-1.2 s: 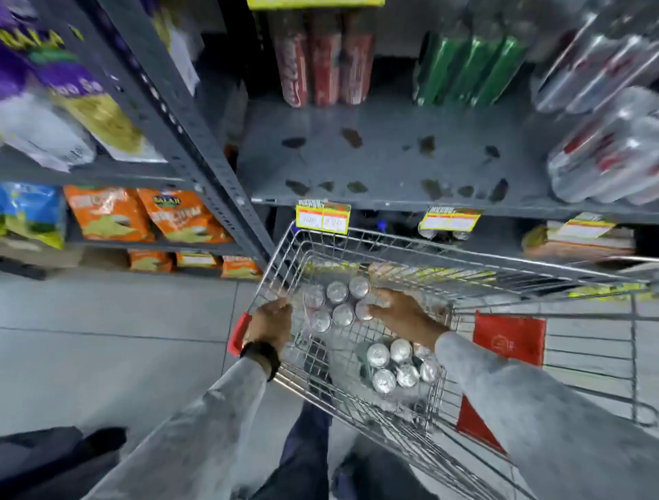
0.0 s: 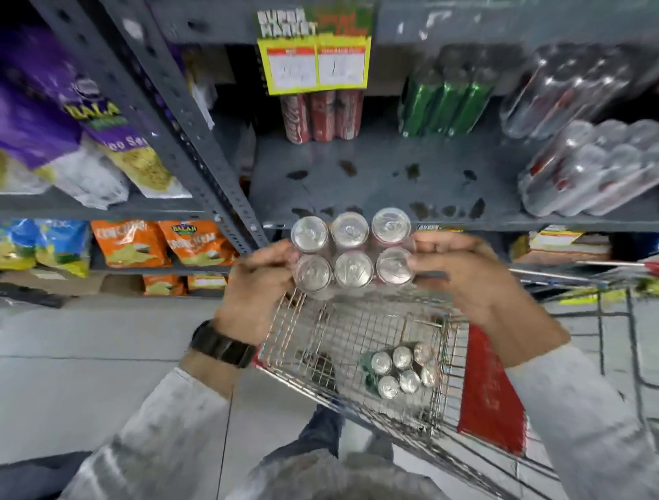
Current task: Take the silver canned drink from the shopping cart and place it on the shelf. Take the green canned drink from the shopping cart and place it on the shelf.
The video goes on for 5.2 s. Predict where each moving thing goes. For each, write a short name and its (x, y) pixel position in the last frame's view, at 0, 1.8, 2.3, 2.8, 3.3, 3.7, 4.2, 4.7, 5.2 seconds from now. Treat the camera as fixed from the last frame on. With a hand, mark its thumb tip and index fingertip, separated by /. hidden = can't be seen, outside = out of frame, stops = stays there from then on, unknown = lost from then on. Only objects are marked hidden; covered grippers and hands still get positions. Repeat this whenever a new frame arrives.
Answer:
six-pack of red Coca-Cola cans with silver tops: (351, 253) (312, 172) stops
six-pack of green cans with silver tops: (399, 371) (408, 370) (415, 361) (519, 209) (468, 170) stops
left hand: (300, 273)/(310, 260) (373, 357)/(378, 363) (375, 360)/(386, 364) (431, 218)/(456, 205) (415, 182)/(432, 164) (425, 161)/(404, 158) (436, 155)/(418, 145) stops
right hand: (405, 266)/(403, 239) (430, 347)/(426, 354) (444, 342)/(442, 347) (560, 195)/(560, 190) (511, 156)/(503, 155) (501, 148)/(487, 143) (510, 153)/(494, 149) (512, 151)/(499, 145) (514, 151)/(500, 148)

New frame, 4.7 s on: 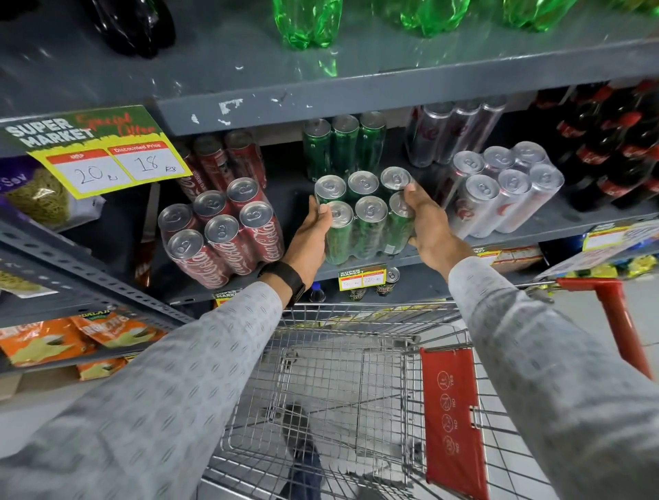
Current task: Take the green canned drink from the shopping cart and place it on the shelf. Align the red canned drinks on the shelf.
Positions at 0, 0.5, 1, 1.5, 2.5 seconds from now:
six-pack of red Coca-Cola cans with silver tops: (220, 233) (220, 233) (220, 233) (234, 229) (237, 233)
six-pack of green cans with silver tops: (366, 211) (365, 212) (350, 214) stops
left hand: (331, 206)/(316, 194) (331, 204)/(316, 194) (228, 245)/(224, 221) (173, 241)/(190, 238) (168, 242)/(188, 241)
right hand: (406, 188)/(396, 181) (407, 187)/(398, 183) (324, 172)/(328, 148) (252, 210)/(252, 208) (248, 227)/(254, 219)

